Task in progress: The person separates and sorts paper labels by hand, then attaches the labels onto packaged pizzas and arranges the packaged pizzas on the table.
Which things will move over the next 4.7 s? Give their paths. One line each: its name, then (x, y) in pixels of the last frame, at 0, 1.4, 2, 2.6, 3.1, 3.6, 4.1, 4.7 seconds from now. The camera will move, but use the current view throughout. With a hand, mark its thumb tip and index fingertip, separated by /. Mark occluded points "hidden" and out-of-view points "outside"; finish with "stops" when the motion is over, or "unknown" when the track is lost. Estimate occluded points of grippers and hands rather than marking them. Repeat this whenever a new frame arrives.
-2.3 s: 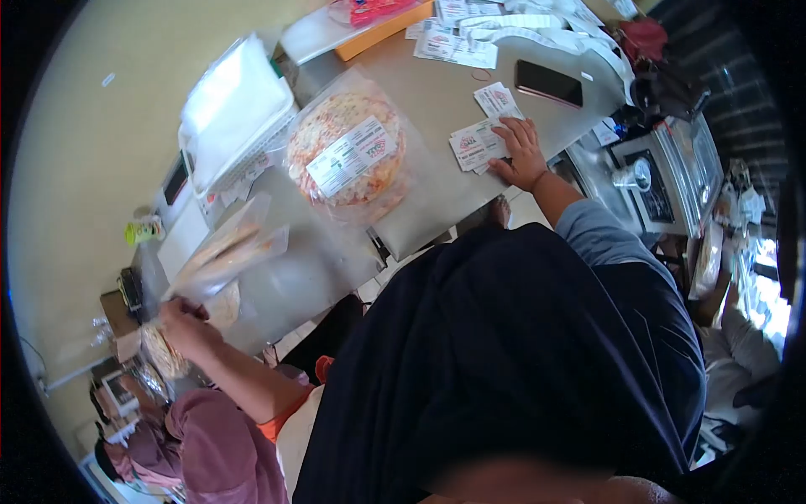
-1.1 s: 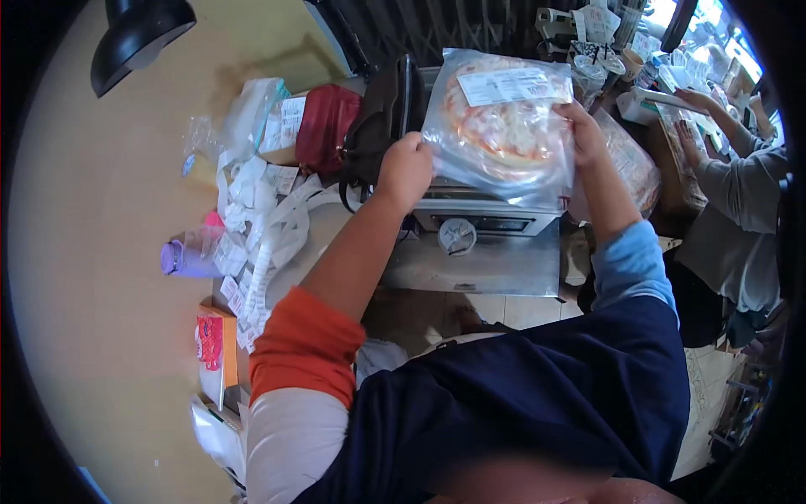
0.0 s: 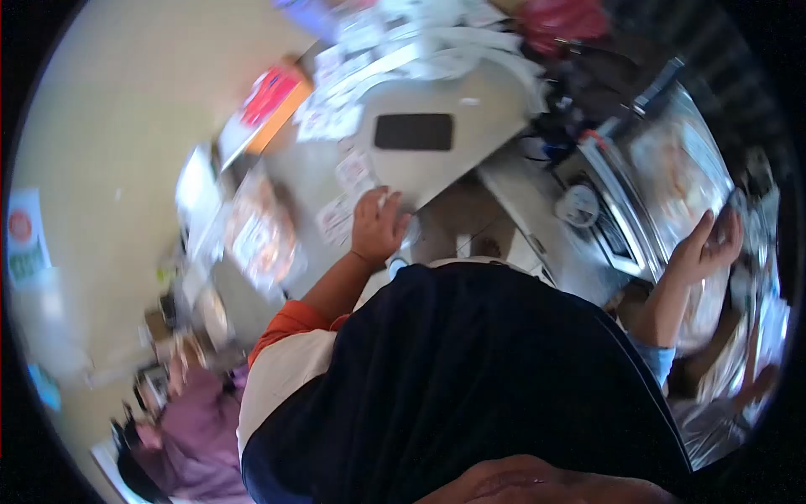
stack of paper labels: (336, 222) (341, 210) (342, 213) (341, 216) (341, 212) (341, 213) (344, 213) (346, 207)
left hand: (408, 219)/(398, 193) (341, 234)/(313, 212) (342, 234)/(328, 212) (341, 235)/(325, 214) (342, 235)/(325, 212) (342, 234)/(327, 212) stops
right hand: (711, 210)/(733, 210) (359, 185)/(356, 182) (356, 190)/(354, 185) (357, 194)/(355, 188) (359, 191)/(357, 186) stops

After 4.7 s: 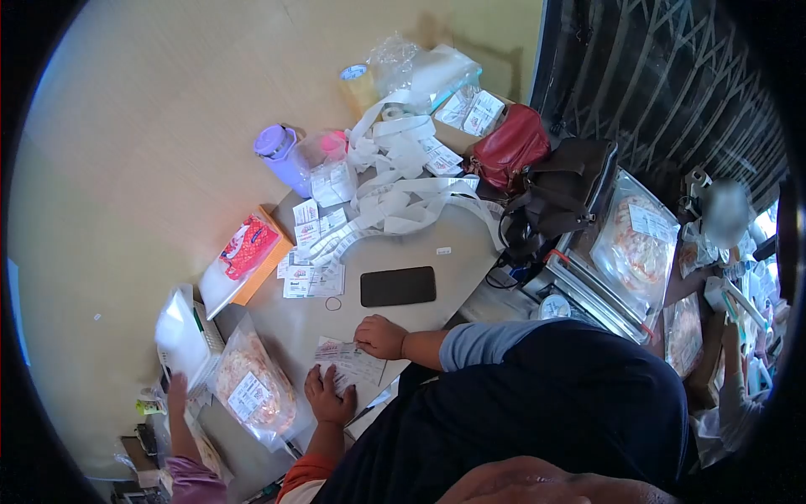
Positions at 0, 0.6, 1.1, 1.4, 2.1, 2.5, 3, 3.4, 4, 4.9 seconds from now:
single paper label: hidden hidden hidden hidden (344, 360) (341, 359) (340, 365) (337, 345) (336, 362) (313, 348)
right hand: (359, 347)/(360, 343) (361, 347)/(362, 345) (361, 348)/(361, 344) (360, 347)/(359, 343) (357, 345)/(357, 343) (357, 344)/(353, 340) (353, 351)/(346, 349) (354, 339)/(349, 336) (352, 352)/(339, 345) (330, 349)/(331, 348)

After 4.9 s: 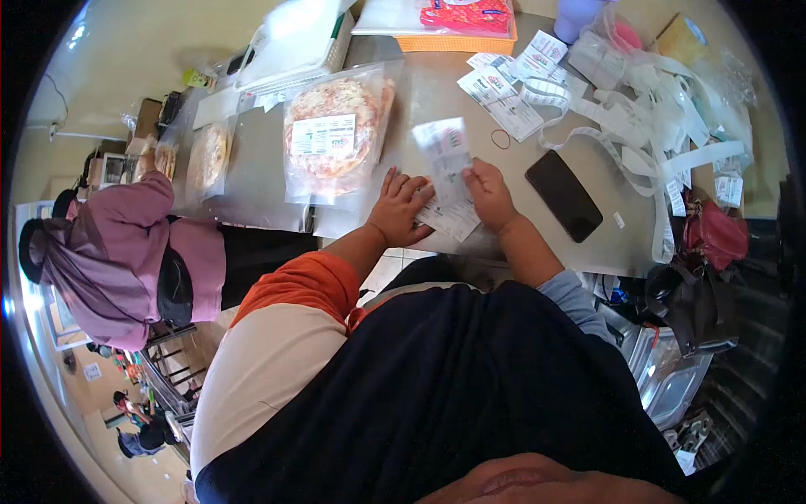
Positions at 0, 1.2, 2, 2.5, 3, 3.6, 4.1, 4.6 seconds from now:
stack of paper labels: (447, 215) (444, 203) (444, 203) (444, 203) (459, 202) (448, 212) stops
single paper label: (446, 157) (508, 214) (491, 247) (473, 259) (483, 243) (437, 209) hidden hidden
unlabeled bagged pizza: (209, 156) (209, 156) (203, 160) (189, 169) (189, 169) hidden hidden hidden
left hand: (429, 229)/(432, 187) (361, 226)/(362, 207) (204, 191)/(194, 191) (371, 251)/(384, 239) (430, 232)/(431, 183) (423, 237)/(421, 186) (423, 233)/(419, 187) (417, 243)/(424, 193)
right hand: (463, 176)/(461, 174) (515, 236)/(506, 232) (495, 270)/(493, 261) (484, 278)/(489, 274) (498, 258)/(502, 255) (458, 215)/(451, 181) (444, 225)/(450, 188) (439, 236)/(451, 192)

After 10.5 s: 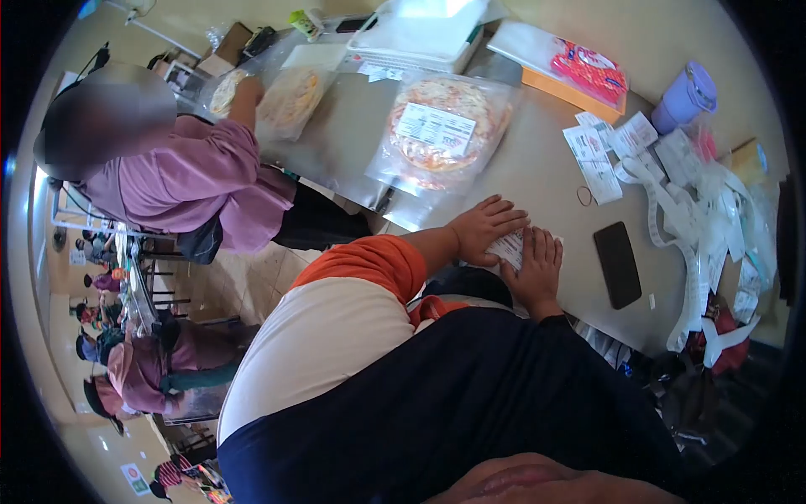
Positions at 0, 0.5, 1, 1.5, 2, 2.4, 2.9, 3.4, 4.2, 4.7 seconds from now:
unlabeled bagged pizza: (291, 98) (291, 98) (291, 98) (291, 98) (291, 98) (291, 98) (291, 98) (281, 85) (281, 90) (280, 93)
left hand: (495, 258)/(524, 220) (496, 257)/(522, 224) (496, 257)/(522, 222) (494, 259)/(518, 227) (493, 257)/(517, 221) (489, 256)/(510, 232) (312, 125)/(305, 113) (259, 95)/(261, 95) (268, 105)/(273, 102) (333, 151)/(329, 140)
right hand: (508, 259)/(531, 228) (508, 261)/(531, 228) (508, 260)/(533, 228) (507, 260)/(532, 228) (504, 262)/(530, 226) (502, 260)/(526, 223) (505, 261)/(531, 225) (500, 255)/(527, 221) (501, 257)/(528, 222) (525, 252)/(533, 226)

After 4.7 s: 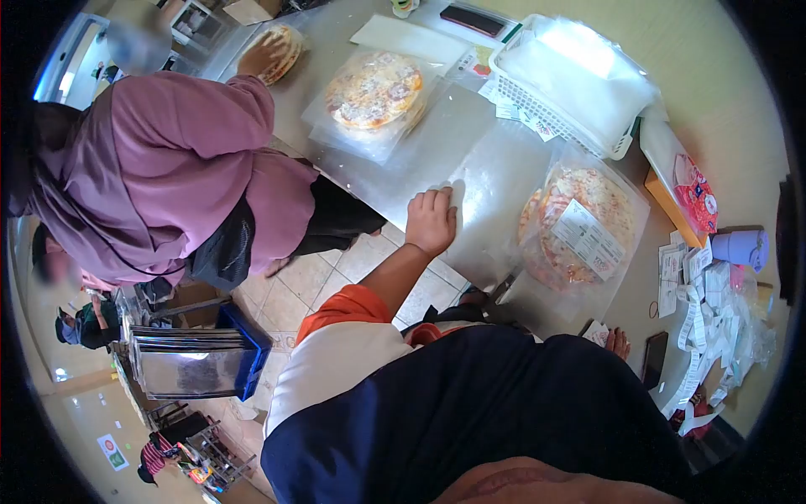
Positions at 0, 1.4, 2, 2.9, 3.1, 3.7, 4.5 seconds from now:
left hand: (452, 210)/(449, 192) (475, 214)/(468, 215) (484, 235)/(483, 227) stops

